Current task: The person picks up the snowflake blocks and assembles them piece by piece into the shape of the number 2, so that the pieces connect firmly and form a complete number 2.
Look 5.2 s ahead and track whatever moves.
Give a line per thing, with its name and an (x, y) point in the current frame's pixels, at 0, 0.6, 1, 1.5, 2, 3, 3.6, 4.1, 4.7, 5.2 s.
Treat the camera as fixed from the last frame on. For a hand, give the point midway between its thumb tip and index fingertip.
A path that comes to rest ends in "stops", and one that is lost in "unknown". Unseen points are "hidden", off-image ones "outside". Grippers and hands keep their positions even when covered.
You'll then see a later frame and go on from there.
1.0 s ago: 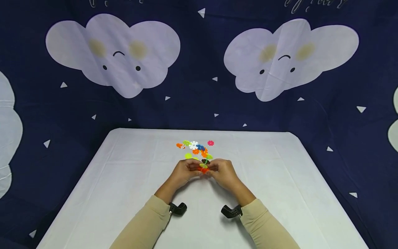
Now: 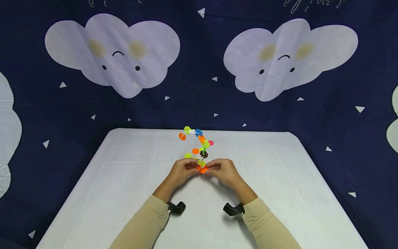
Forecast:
multicolored snowflake block assembly: (201, 147) (203, 148) (205, 147) (205, 144) (196, 138) (188, 134) (194, 137) (197, 138) (200, 142) (193, 138)
orange snowflake block: (203, 170) (204, 172) (204, 171) (203, 167) (198, 159) (188, 154) (192, 159) (192, 160) (192, 162) (189, 158)
left hand: (200, 167) (200, 168) (202, 168) (202, 166) (195, 159) (187, 154) (191, 158) (192, 159) (193, 160) (189, 156)
right hand: (206, 170) (207, 171) (207, 171) (205, 167) (205, 161) (196, 159) (201, 159) (200, 162) (199, 164) (206, 156)

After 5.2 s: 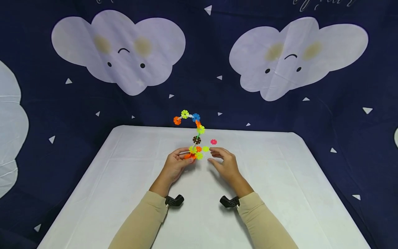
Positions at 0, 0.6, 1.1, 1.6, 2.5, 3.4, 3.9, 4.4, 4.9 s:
multicolored snowflake block assembly: (197, 136) (194, 136) (194, 136) (199, 138) (201, 141) stops
right hand: (210, 155) (202, 155) (204, 154) (211, 157) (208, 159) (212, 155) (216, 144) (213, 142) (213, 146)

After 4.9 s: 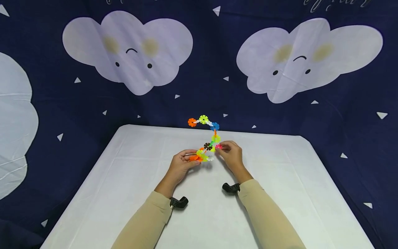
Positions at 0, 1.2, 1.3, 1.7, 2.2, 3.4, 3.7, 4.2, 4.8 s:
multicolored snowflake block assembly: (208, 143) (207, 140) (208, 140) (208, 140) (208, 141) (198, 133) (197, 133) (197, 134) (201, 136)
orange snowflake block: (198, 158) (197, 157) (197, 157) (197, 157) (198, 157) (191, 151) (190, 150) (191, 151) (193, 153)
lime snowflake block: (204, 158) (204, 158) (204, 158) (204, 158) (204, 158) (198, 151) stops
white snowflake block: (210, 158) (210, 158) (211, 158) (211, 158) (210, 159) (203, 150) (203, 149) (203, 150) (205, 152)
pink snowflake block: (219, 147) (218, 157) (218, 157) (218, 157) (217, 159) (209, 147) (208, 148) (208, 148) (210, 151)
lime snowflake block: (213, 149) (213, 149) (213, 149) (213, 149) (213, 149) (213, 149) (214, 149) (215, 149) (221, 152)
left hand: (199, 157) (198, 156) (198, 156) (198, 156) (198, 156) (191, 150) stops
right hand: (218, 147) (221, 160) (221, 160) (220, 160) (219, 161) (213, 154) (212, 148) (214, 149) (222, 153)

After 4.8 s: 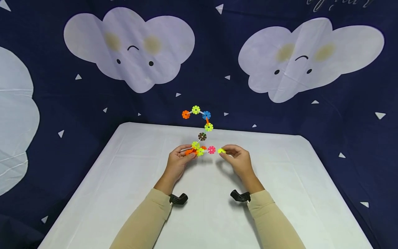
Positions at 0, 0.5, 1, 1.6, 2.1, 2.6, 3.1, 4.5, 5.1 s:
multicolored snowflake block assembly: (202, 135) (205, 137) (207, 138) (207, 140) (209, 143) (211, 144) (210, 145) (207, 138) (192, 130)
lime snowflake block: (200, 151) (202, 153) (203, 155) (203, 156) (203, 158) (204, 159) (204, 158) (203, 152) (192, 145)
white snowflake block: (206, 151) (208, 153) (208, 155) (208, 156) (209, 158) (209, 161) (209, 159) (208, 153) (198, 144)
pink snowflake block: (211, 149) (213, 153) (215, 155) (214, 156) (215, 158) (215, 161) (215, 160) (215, 153) (203, 142)
lime snowflake block: (221, 151) (221, 153) (220, 156) (220, 158) (220, 161) (221, 163) (221, 162) (221, 154) (209, 141)
left hand: (194, 150) (195, 152) (196, 153) (197, 155) (198, 156) (198, 157) (198, 157) (196, 152) (187, 146)
right hand: (223, 151) (222, 155) (222, 156) (222, 158) (223, 160) (222, 162) (223, 162) (222, 155) (208, 153)

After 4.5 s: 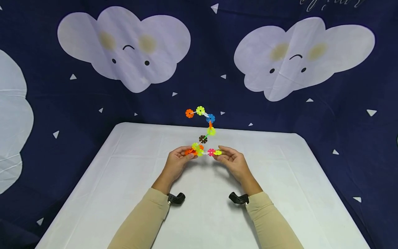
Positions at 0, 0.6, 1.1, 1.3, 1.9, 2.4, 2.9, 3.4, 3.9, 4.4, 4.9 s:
multicolored snowflake block assembly: (203, 137) (189, 129) (191, 129) (192, 130) (198, 134) (198, 133) (198, 133) (202, 137) (201, 136) stops
lime snowflake block: (200, 151) (189, 144) (190, 145) (191, 146) (194, 150) (194, 149) (195, 150) (197, 154) (196, 153) (195, 150) (194, 150)
white snowflake block: (205, 152) (195, 143) (196, 144) (196, 145) (201, 149) (201, 149) (200, 150) (202, 153) (201, 153) (201, 151) (200, 150)
pink snowflake block: (211, 152) (200, 141) (201, 142) (202, 143) (206, 149) (206, 149) (206, 149) (207, 153) (207, 153) (206, 151) (206, 150)
lime snowflake block: (218, 153) (206, 140) (207, 142) (207, 142) (212, 149) (213, 149) (212, 149) (213, 151) (212, 153) (212, 152) (211, 150)
orange snowflake block: (201, 147) (201, 147) (202, 150) (209, 150) (221, 146) (220, 148) (218, 149) stops
left hand: (193, 151) (184, 145) (185, 146) (185, 147) (189, 149) (189, 148) (189, 149) (191, 151) (190, 150) (189, 148) (189, 146)
right hand: (219, 153) (204, 151) (201, 150) (210, 151) (222, 149) (222, 150) (220, 151) stops

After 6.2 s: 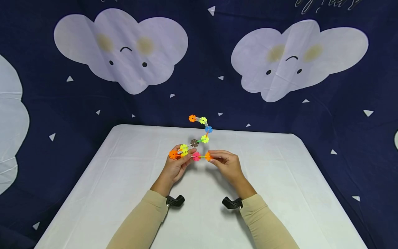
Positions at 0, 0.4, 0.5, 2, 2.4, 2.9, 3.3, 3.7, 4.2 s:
multicolored snowflake block assembly: (195, 142) (196, 143) (196, 144) (185, 137) (189, 139) (190, 139) (193, 141) stops
lime snowflake block: (184, 154) (185, 154) (185, 154) (177, 149) (180, 152) (181, 152) (182, 153) (184, 154) (185, 153)
white snowflake block: (190, 156) (191, 157) (191, 156) (184, 151) (187, 154) (187, 155) (189, 156) stops
pink snowflake block: (197, 156) (197, 156) (197, 156) (189, 151) (192, 154) (194, 155) (195, 157) stops
lime snowflake block: (203, 157) (204, 157) (204, 157) (196, 150) (199, 154) (199, 155) (201, 157) stops
orange snowflake block: (209, 156) (209, 156) (209, 157) (201, 148) (205, 154) (205, 155) (206, 157) stops
lime snowflake block: hidden hidden hidden (212, 151) (213, 154) (212, 156) (212, 158) stops
left hand: (188, 151) (188, 152) (189, 152) (180, 146) (184, 148) (185, 149) (185, 151) (187, 153) (189, 152)

